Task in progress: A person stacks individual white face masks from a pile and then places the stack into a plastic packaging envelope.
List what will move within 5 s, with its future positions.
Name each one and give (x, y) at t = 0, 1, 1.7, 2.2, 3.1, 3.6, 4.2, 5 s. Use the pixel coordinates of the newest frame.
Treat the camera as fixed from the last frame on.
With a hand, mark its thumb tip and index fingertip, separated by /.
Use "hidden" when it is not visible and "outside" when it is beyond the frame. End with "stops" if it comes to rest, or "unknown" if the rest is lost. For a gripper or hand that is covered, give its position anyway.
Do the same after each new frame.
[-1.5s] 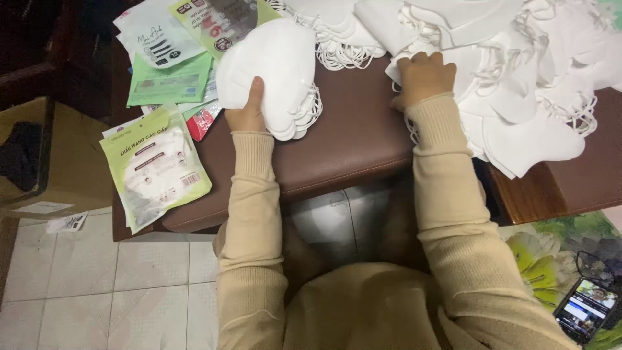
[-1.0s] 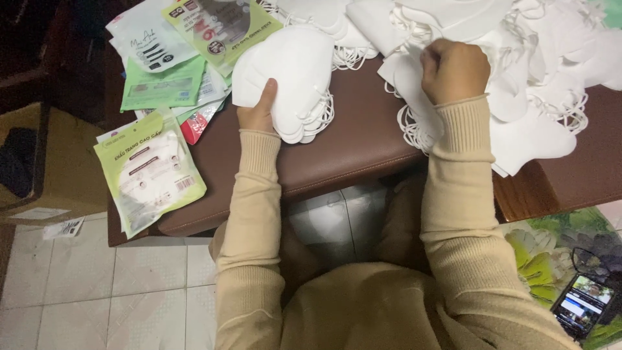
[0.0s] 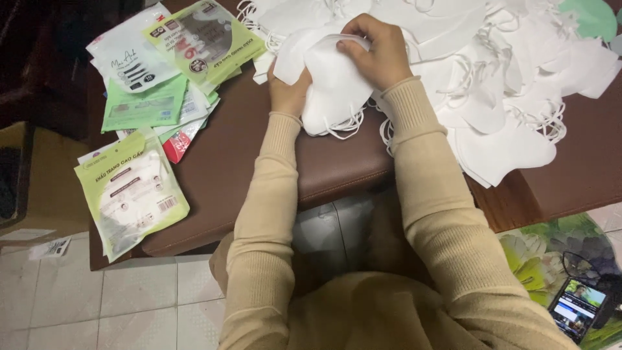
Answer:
stack of white face masks: (309, 73) (301, 79) (303, 92) (307, 91) (258, 85) (285, 95) (256, 85) (279, 90)
white face mask: (335, 83) (322, 93) (311, 101) hidden hidden hidden hidden hidden
white face mask: hidden hidden hidden hidden (326, 80) (294, 90) hidden hidden
white face mask: hidden hidden hidden hidden hidden hidden (321, 84) (291, 85)
left hand: (312, 66)/(277, 59) (296, 73)/(282, 61) (277, 77)/(277, 62) (306, 91)/(258, 55) (249, 89)/(247, 80) (269, 87)/(282, 97) (239, 83)/(244, 76) (267, 86)/(273, 83)
right hand: (339, 43)/(345, 37) (327, 72)/(341, 43) (316, 60)/(333, 51) (321, 56)/(335, 38) (345, 59)/(350, 52) (304, 72)/(312, 67) (339, 78)/(343, 66) (301, 73)/(310, 49)

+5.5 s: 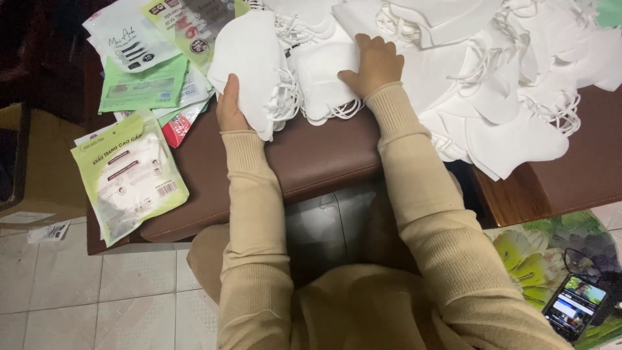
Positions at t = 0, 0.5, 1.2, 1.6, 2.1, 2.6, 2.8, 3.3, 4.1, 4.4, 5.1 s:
stack of white face masks: (251, 70) (262, 74) (264, 75) (282, 84) (269, 76) (262, 77) (271, 79) (263, 75) (267, 79) (278, 81) (261, 75)
white face mask: (324, 76) (328, 73) (344, 49) (296, 84) hidden hidden hidden hidden hidden hidden hidden
white face mask: hidden hidden hidden hidden (331, 75) (349, 46) (325, 76) hidden hidden hidden hidden
white face mask: hidden hidden hidden hidden hidden hidden hidden (327, 78) (316, 50) (294, 82) hidden
left hand: (234, 76)/(235, 66) (248, 77)/(246, 65) (253, 77)/(251, 71) (279, 83)/(277, 77) (253, 77)/(251, 68) (253, 78)/(249, 71) (270, 80)/(267, 73) (247, 78)/(244, 67) (256, 73)/(256, 67) (268, 81)/(261, 70) (247, 78)/(238, 67)
right hand: (342, 74)/(360, 45) (347, 70)/(364, 49) (378, 10)/(388, 9) (322, 48)/(325, 49) (342, 76)/(363, 53) (373, 31)/(384, 13) (342, 58)/(352, 27) (339, 54)/(346, 28) (345, 31)/(354, 24) (326, 42)/(328, 41) (376, 23)/(379, 14)

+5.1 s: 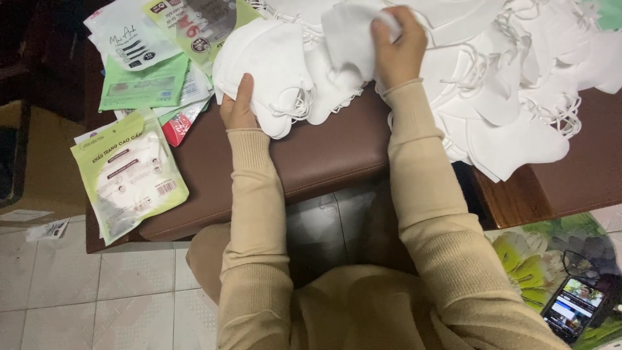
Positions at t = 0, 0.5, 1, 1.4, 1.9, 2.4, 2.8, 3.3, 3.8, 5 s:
stack of white face masks: (262, 74) (283, 82) (265, 73) (263, 73) (281, 81) (269, 72) (269, 73) (285, 69) (330, 57) (324, 67)
white face mask: (350, 41) (302, 79) hidden hidden hidden hidden hidden hidden hidden hidden
white face mask: hidden hidden (329, 75) (358, 34) (297, 77) hidden hidden hidden hidden hidden
white face mask: hidden hidden hidden hidden hidden (333, 71) (340, 64) (375, 31) (348, 51) (334, 65)
left hand: (248, 77)/(239, 66) (272, 79)/(266, 68) (249, 77)/(240, 69) (249, 77)/(240, 69) (274, 80)/(263, 68) (256, 79)/(241, 66) (255, 79)/(240, 65) (272, 74)/(259, 60) (327, 49)/(317, 35) (321, 57)/(312, 49)
right hand: (378, 23)/(381, 14) (317, 49)/(324, 41) (336, 73)/(355, 51) (404, 4)/outside (323, 44)/(331, 46) (335, 77)/(360, 53) (361, 47)/(370, 38) (415, 5)/outside (373, 31)/(383, 32) (346, 47)/(361, 34)

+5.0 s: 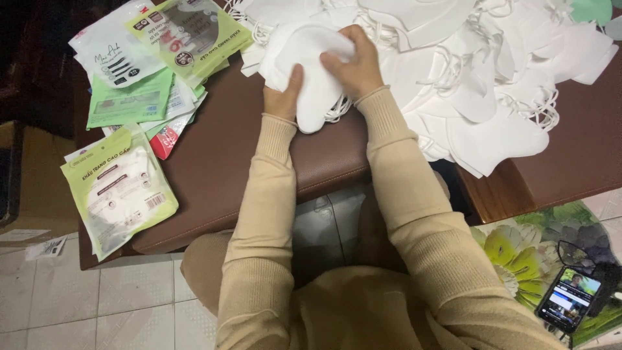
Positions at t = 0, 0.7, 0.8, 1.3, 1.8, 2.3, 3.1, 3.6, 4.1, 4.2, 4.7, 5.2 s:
stack of white face masks: (303, 76) (312, 77) (298, 72) (263, 69) (272, 74) (287, 83) (289, 80) (289, 79) (287, 78) (287, 78) (280, 70) (282, 66)
white face mask: hidden hidden hidden (315, 57) (331, 37) (298, 51) (298, 52) (297, 53) (296, 53) (296, 53) (315, 31) (285, 60)
left hand: (299, 66)/(291, 58) (309, 82)/(304, 64) (289, 76)/(279, 57) (254, 78)/(247, 66) (271, 80)/(266, 67) (276, 74)/(279, 64) (270, 64)/(280, 62) (275, 70)/(283, 78) (264, 66)/(273, 87) (265, 64)/(275, 58) (269, 71)/(254, 56) (277, 69)/(276, 57)
right hand: (323, 55)/(337, 42) (325, 40)/(336, 13) (336, 31)/(348, 10) (315, 68)/(334, 41) (359, 27)/(365, 19) (323, 48)/(332, 45) (328, 43)/(333, 45) (327, 44)/(332, 45) (327, 46)/(331, 48) (327, 45)/(330, 48) (345, 30)/(348, 34) (307, 51)/(311, 60)

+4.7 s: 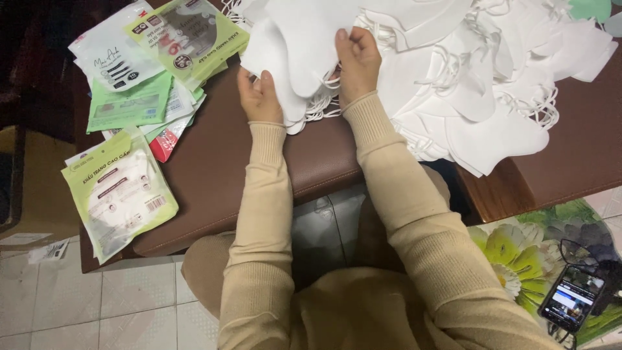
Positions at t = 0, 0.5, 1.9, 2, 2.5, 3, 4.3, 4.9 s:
stack of white face masks: (277, 73) (279, 69) (282, 80) (282, 80) (285, 86) (280, 83) (272, 79) (272, 75)
white face mask: (311, 34) (282, 63) (286, 60) (285, 60) (283, 52) (288, 57) (270, 72) hidden
left hand: (266, 74)/(251, 60) (274, 72)/(273, 60) (259, 70)/(272, 63) (259, 71)/(272, 62) (259, 72)/(262, 84) (264, 71)/(265, 62) (272, 74)/(214, 60) (235, 72)/(223, 54)
right hand: (341, 32)/(344, 36) (304, 53)/(308, 62) (314, 50)/(318, 49) (313, 51)/(318, 51) (322, 48)/(329, 44) (317, 50)/(320, 50) (304, 54)/(311, 58) (295, 73)/(302, 59)

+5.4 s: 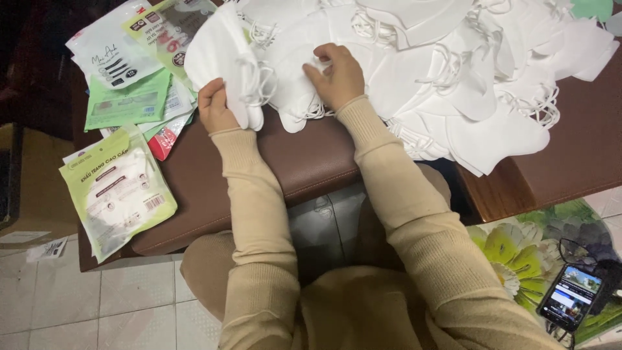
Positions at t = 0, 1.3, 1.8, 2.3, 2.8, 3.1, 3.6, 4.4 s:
stack of white face masks: (225, 66) (251, 71) (240, 71) (260, 72) (235, 69) (251, 71) (248, 71) (252, 75)
white face mask: hidden (307, 69) (318, 36) (263, 66) hidden hidden hidden hidden
white face mask: hidden hidden hidden hidden (304, 71) (312, 49) (245, 65) hidden
white face mask: hidden hidden hidden hidden hidden hidden (302, 59) (306, 43)
left hand: (223, 91)/(221, 83) (244, 76)/(221, 64) (232, 82)/(229, 71) (249, 75)/(247, 90) (228, 80)/(216, 71) (244, 80)/(203, 61) (226, 76)/(226, 71) (231, 74)/(236, 67)
right hand: (304, 67)/(314, 56) (311, 62)/(322, 51) (338, 34)/(345, 39) (312, 48)/(315, 44) (324, 54)/(325, 57) (337, 28)/(347, 31) (309, 57)/(313, 55) (328, 33)/(342, 37)

